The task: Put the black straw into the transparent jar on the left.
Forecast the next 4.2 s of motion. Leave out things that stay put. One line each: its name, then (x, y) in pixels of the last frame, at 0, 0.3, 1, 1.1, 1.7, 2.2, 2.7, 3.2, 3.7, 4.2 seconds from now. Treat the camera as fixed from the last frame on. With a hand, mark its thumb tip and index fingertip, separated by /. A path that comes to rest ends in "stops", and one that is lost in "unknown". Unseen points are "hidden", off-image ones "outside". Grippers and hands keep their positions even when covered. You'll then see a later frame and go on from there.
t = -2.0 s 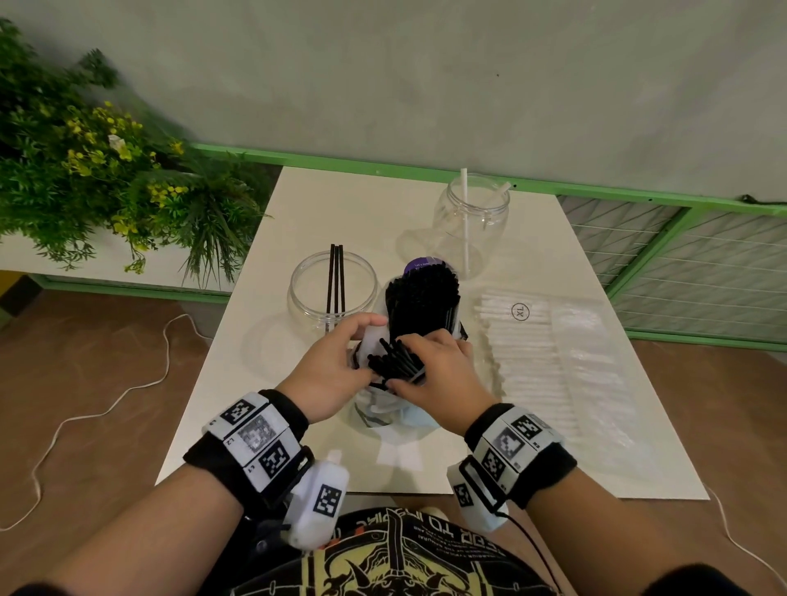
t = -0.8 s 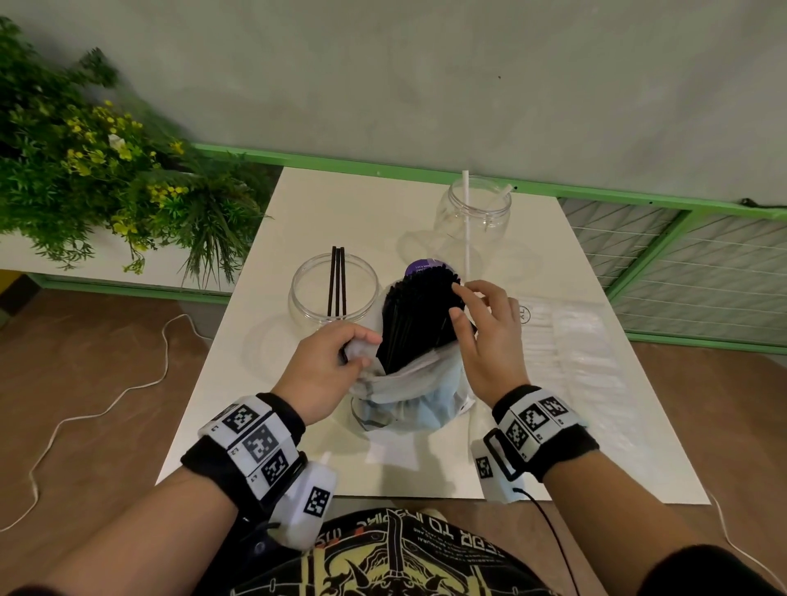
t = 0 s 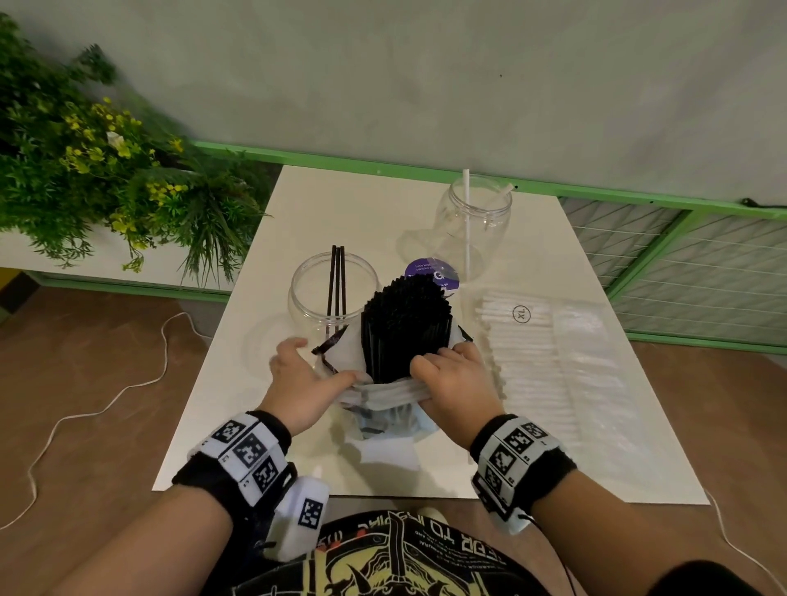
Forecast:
plastic bag of black straws: (400, 356) (400, 356) (400, 353) (399, 351) (399, 354) (402, 354) (411, 358) (408, 354) (412, 364) (418, 369)
left hand: (365, 370)/(313, 341) (377, 396)/(383, 401) (370, 397)/(392, 371) (368, 394)/(391, 365) (378, 399)/(378, 376) (375, 403)/(369, 383) (374, 415)/(366, 392) (367, 412)/(356, 402) (374, 415)/(365, 374) (403, 407)/(370, 374)
right hand: (429, 390)/(422, 381) (402, 408)/(416, 397) (407, 403)/(396, 356) (402, 404)/(398, 360) (406, 393)/(402, 369) (411, 385)/(414, 376) (447, 329)/(457, 291) (410, 391)/(416, 386) (414, 386)/(483, 310) (408, 413)/(451, 342)

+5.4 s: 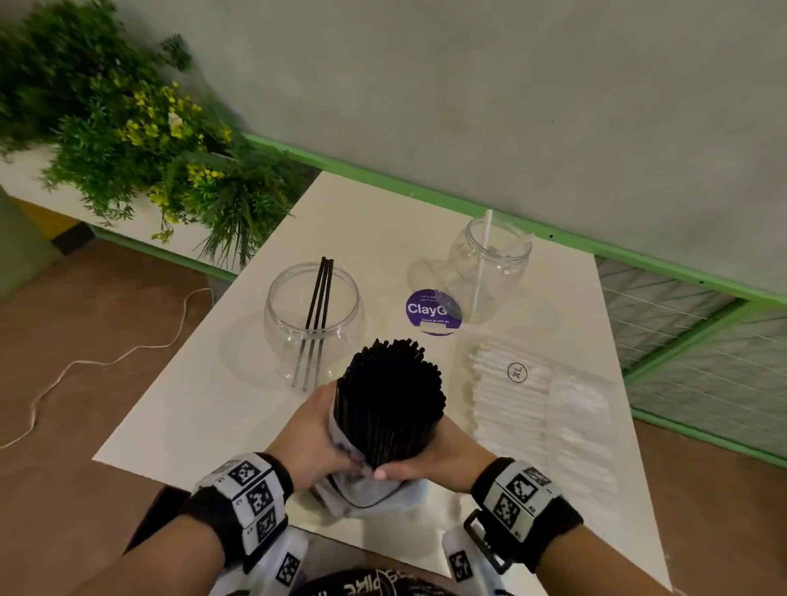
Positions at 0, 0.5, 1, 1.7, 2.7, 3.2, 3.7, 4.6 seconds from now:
plastic bag of black straws: (384, 424) (282, 411) (212, 377) (220, 372) (221, 367) (231, 373) stops
bunch of black straws: hidden hidden hidden hidden (302, 322) (323, 282) (314, 294) (328, 258)
left hand: (374, 469)/(365, 386) (263, 461)/(248, 385) (181, 395)/(174, 361) (209, 376)/(204, 355) (190, 371)/(200, 358) (202, 378)/(201, 355) stops
right hand: (377, 470)/(375, 408) (279, 449)/(292, 396) (234, 387)/(243, 364) (255, 372)/(263, 336) (271, 280)/(276, 289) (312, 216)/(330, 168) (294, 220)/(305, 180) (333, 200)/(340, 170)

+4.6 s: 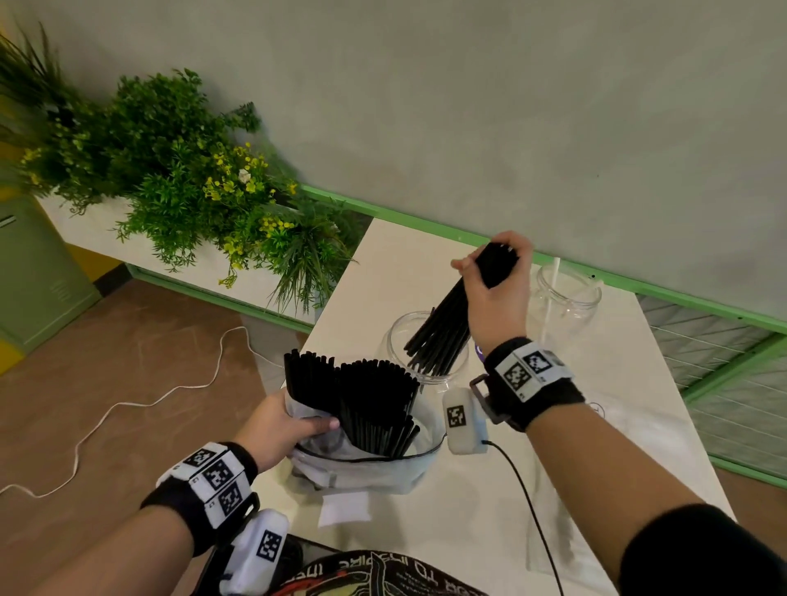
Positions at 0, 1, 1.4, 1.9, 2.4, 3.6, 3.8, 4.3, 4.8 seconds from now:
bunch of black straws: (457, 313) (424, 343) (419, 348) (430, 343) stops
bunch of black straws: hidden hidden hidden hidden hidden hidden hidden (428, 411) (449, 390)
left hand: (332, 424)/(328, 401) (330, 428)/(328, 404) (328, 426)/(325, 404) (326, 431)/(325, 409) (327, 431)/(325, 410) (330, 433)/(329, 415) (330, 430)/(330, 434) (347, 414)/(338, 398) (333, 394)/(345, 389)
right hand: (470, 263)/(489, 241) (431, 303)/(415, 283) (414, 302)/(414, 308) (427, 300)/(433, 304) (440, 304)/(431, 299) (359, 466)/(382, 384) (353, 454)/(375, 397) (394, 415)/(416, 401) (435, 359)/(444, 360)

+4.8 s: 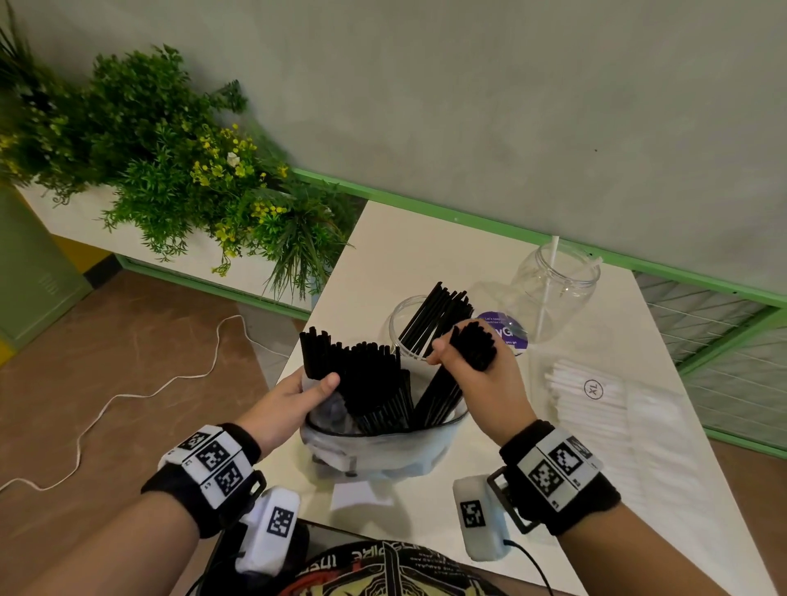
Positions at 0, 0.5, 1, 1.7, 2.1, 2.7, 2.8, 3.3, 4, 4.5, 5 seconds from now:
bunch of black straws: (451, 372) (461, 346) (494, 314) (481, 298) (450, 323) (436, 325) (433, 325) hidden hidden hidden hidden
right hand: (437, 342)/(446, 343) (473, 288)/(492, 260) (514, 235)/(541, 211) (521, 243)/(548, 224) (444, 301)/(452, 291) (439, 319)/(430, 311) (428, 331)/(425, 325) (427, 305)/(432, 299) (410, 291)/(420, 293) (412, 274)/(420, 271) (418, 276)/(416, 271)

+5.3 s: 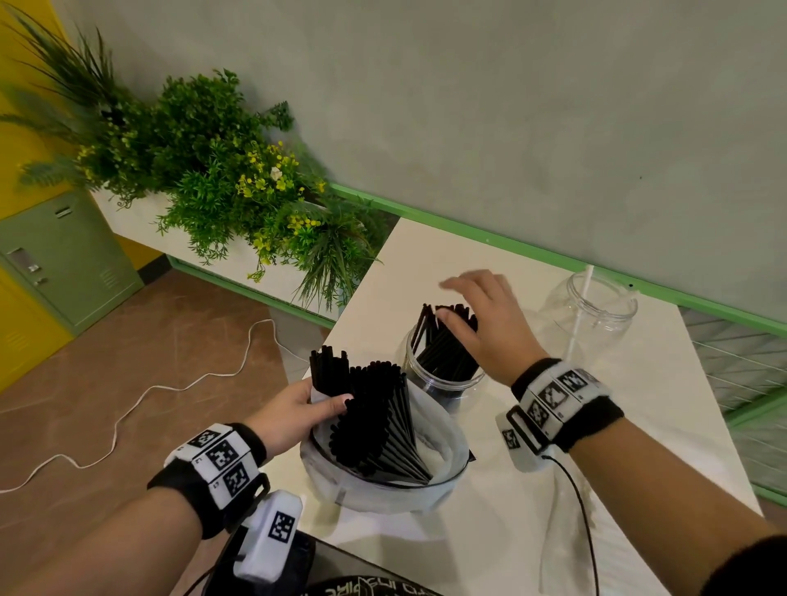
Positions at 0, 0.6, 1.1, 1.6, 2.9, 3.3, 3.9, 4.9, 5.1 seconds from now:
plastic bag of black straws: (381, 435) (382, 423) (424, 438) (473, 427) (469, 439) (474, 466) (468, 471) (489, 448) (490, 448)
left hand: (355, 400)/(355, 395) (364, 387)/(366, 391) (394, 439)/(418, 366) (424, 403)/(459, 360) (437, 408)/(456, 401) (450, 431)/(464, 432) (451, 525)/(443, 411) (443, 443)/(459, 424) (436, 440)/(451, 426)
right hand: (441, 310)/(442, 290) (431, 459)/(427, 451) (476, 460)/(459, 446) (529, 457)/(527, 458) (454, 472)/(496, 418) unknown

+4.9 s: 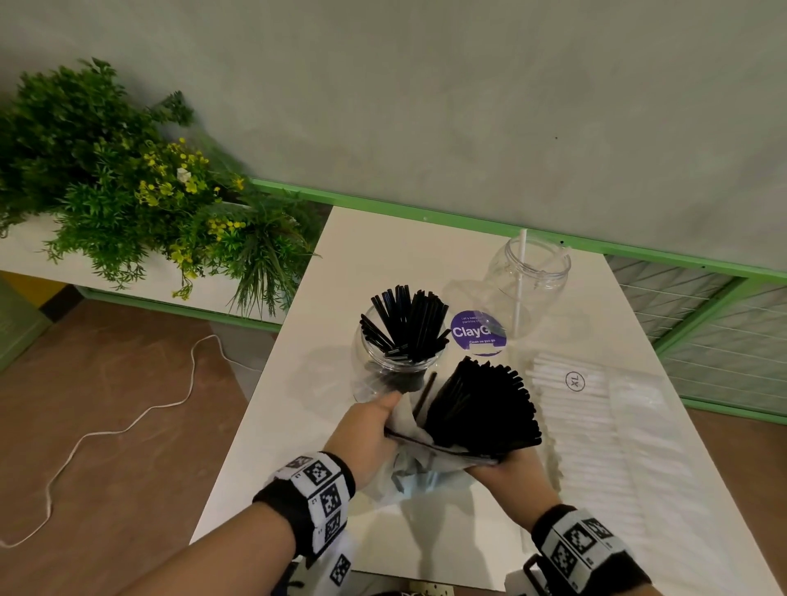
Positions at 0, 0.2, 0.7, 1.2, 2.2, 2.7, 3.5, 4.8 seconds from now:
plastic bag of black straws: (455, 428) (456, 428) (464, 423) (453, 427) (376, 437) (323, 418) (328, 416) (330, 417)
left hand: (410, 434)/(422, 411) (402, 432)/(414, 415) (423, 451)/(427, 412) (399, 410)/(411, 415) (340, 455)/(353, 446) (280, 438)/(294, 444) (287, 437)/(312, 425) (281, 438)/(305, 428)
right hand: (458, 458)/(462, 422) (459, 458)/(464, 427) (464, 459)/(466, 430) (462, 477)/(479, 420) (373, 473)/(385, 404) (414, 362)/(444, 313) (340, 325)/(350, 313) (362, 354)/(375, 267)

